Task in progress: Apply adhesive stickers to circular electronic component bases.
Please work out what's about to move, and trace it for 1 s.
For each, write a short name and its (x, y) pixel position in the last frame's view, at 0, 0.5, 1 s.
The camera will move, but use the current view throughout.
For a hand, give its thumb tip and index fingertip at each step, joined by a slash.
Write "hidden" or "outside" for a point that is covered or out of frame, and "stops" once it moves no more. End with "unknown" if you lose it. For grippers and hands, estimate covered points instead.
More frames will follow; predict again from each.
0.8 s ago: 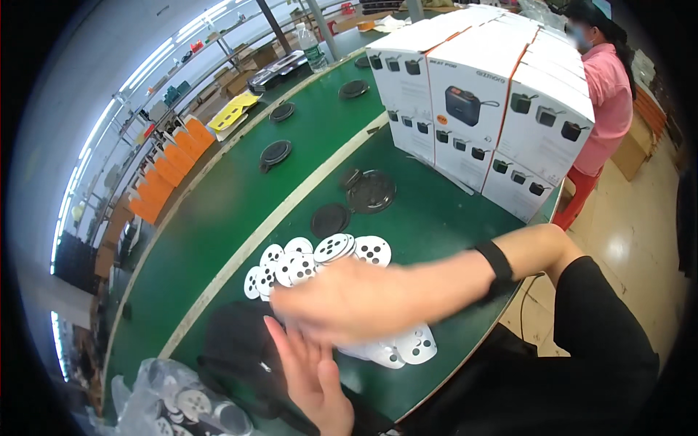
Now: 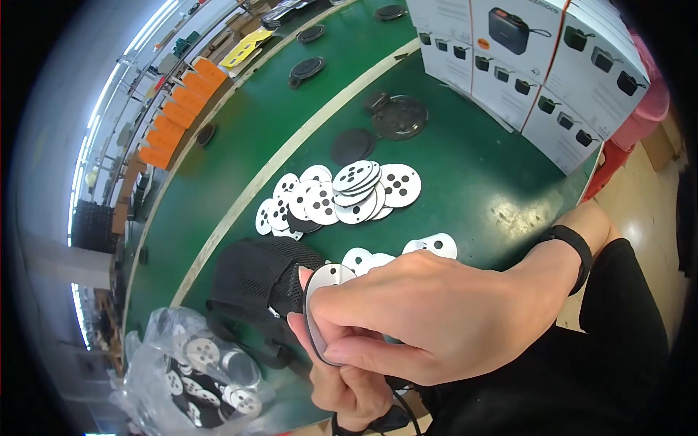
round black adhesive pad with white backing: (325, 305) (329, 310) (358, 318)
left hand: (345, 354)/(298, 300) (364, 354)/(322, 312) (339, 324)/(338, 315)
right hand: (346, 347)/(363, 339) (356, 351)/(373, 344) (397, 313)/(405, 307)

